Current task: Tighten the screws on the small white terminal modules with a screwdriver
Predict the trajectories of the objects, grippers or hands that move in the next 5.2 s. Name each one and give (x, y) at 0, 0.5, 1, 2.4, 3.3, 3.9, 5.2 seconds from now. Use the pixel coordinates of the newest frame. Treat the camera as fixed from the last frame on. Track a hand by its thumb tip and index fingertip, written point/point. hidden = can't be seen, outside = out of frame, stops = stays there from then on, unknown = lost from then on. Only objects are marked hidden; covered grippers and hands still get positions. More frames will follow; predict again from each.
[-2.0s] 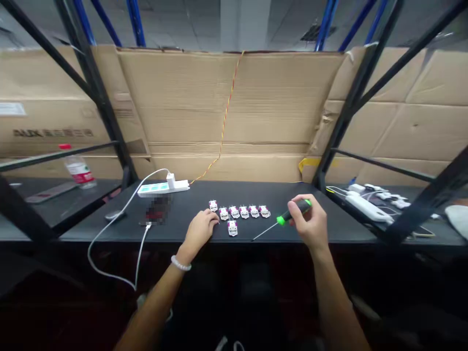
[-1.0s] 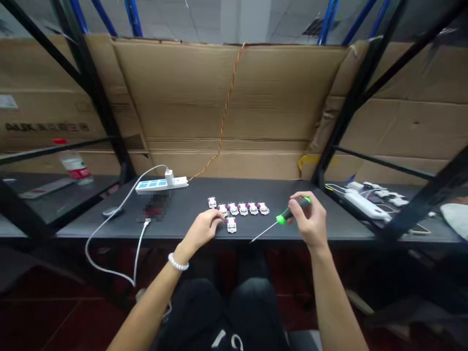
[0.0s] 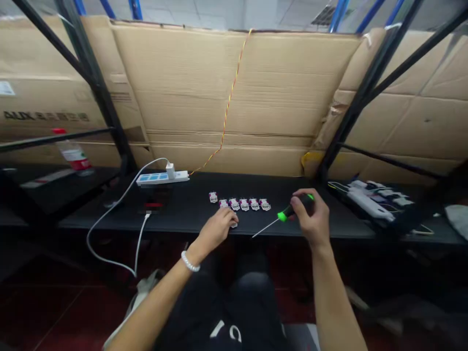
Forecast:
green and black screwdriver: (283, 215) (281, 212) (264, 206) (239, 200) stops
right hand: (291, 198)/(293, 198) (289, 197)/(293, 194) (273, 198)/(276, 187) (236, 187)/(236, 174) (238, 184)/(239, 174) (241, 187)/(238, 171) (241, 187)/(235, 173)

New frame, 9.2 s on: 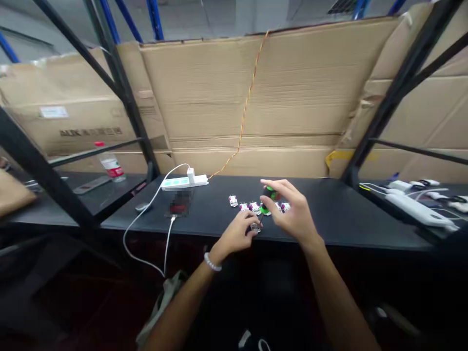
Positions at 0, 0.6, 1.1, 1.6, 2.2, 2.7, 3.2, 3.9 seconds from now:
green and black screwdriver: (265, 208) (266, 207) (266, 206) (297, 206) (307, 216) (312, 215) stops
white and purple terminal module: (255, 226) (255, 227) (255, 227) (234, 221) (230, 209) stops
white and purple terminal module: (244, 207) (244, 207) (244, 207) (244, 207) (244, 207) (248, 222) (252, 223) (252, 223)
left hand: (255, 232)/(263, 230) (255, 232)/(263, 230) (255, 231)/(262, 230) (232, 226)/(237, 224) (232, 213)/(239, 201) (249, 225)/(254, 222) (245, 208)/(251, 214) (247, 210)/(253, 214)
right hand: (266, 197)/(261, 182) (268, 196)/(262, 179) (265, 195)/(262, 180) (305, 195)/(310, 180) (317, 205)/(323, 192) (323, 205)/(329, 191) (328, 204)/(334, 192) (325, 205)/(330, 192)

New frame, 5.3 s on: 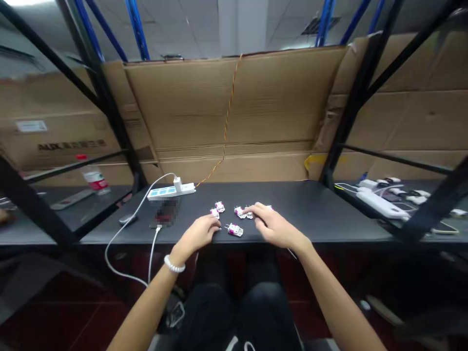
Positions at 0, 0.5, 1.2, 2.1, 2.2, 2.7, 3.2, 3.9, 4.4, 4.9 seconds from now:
green and black screwdriver: hidden hidden hidden (241, 230) (243, 230) (251, 223) (251, 225) (262, 215) (255, 210) (250, 209)
white and purple terminal module: (235, 230) (236, 226) (224, 225) (230, 224) (231, 224) (239, 226) (238, 229) stops
left hand: (217, 226)/(220, 231) (216, 229)/(219, 234) (215, 225)/(218, 228) (226, 224)/(227, 224) (228, 223)/(229, 225) (233, 224)/(236, 228) (235, 227)/(238, 233) (235, 232)/(238, 235) stops
right hand: (256, 221)/(242, 216) (234, 229)/(231, 224) (225, 228)/(222, 226) (231, 225)/(229, 229) (233, 225)/(230, 229) (244, 228)/(237, 216) (244, 228)/(238, 219) (267, 205)/(263, 188) (259, 198)/(262, 181) (252, 200)/(254, 185)

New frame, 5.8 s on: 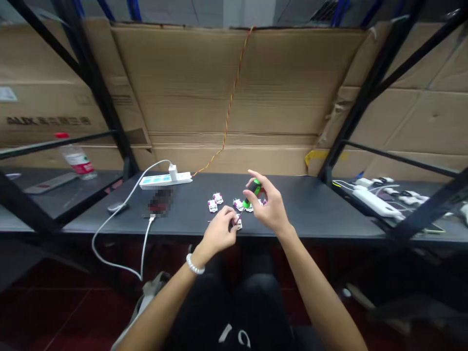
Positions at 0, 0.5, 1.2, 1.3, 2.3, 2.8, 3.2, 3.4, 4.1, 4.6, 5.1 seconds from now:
right hand: (245, 191)/(246, 172) (246, 189)/(237, 171) (240, 192)/(235, 177) (241, 192)/(235, 177) (244, 190)/(237, 174) (241, 193)/(238, 176) (238, 194)/(237, 180) (244, 191)/(238, 172) (240, 193)/(238, 182) (241, 196)/(236, 177) (239, 193)/(235, 177)

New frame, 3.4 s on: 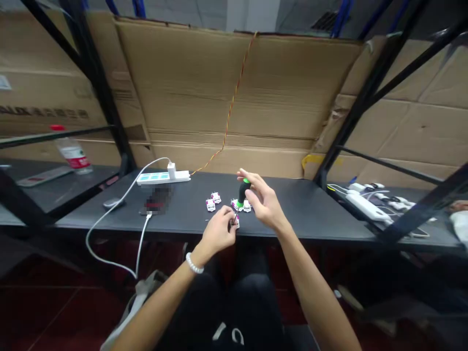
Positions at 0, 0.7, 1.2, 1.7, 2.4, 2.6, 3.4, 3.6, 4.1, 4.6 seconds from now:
green and black screwdriver: (240, 204) (241, 204) (240, 204) (239, 204) (241, 204) (241, 204) (237, 205) (237, 205) (237, 204) (269, 212)
left hand: (234, 225)/(236, 226) (233, 225)/(236, 227) (233, 225)/(236, 226) (233, 226)/(237, 226) (234, 226)/(237, 227) (233, 226)/(236, 228) (233, 226)/(236, 227) (233, 226)/(236, 227) (232, 226)/(237, 226) (215, 214)/(218, 215)
right hand: (243, 191)/(237, 172) (239, 193)/(238, 182) (240, 195)/(236, 177) (239, 193)/(235, 177) (247, 192)/(238, 175) (249, 193)/(240, 174) (240, 195)/(231, 179) (235, 195)/(230, 182) (236, 194)/(231, 184) (280, 202)/(282, 188)

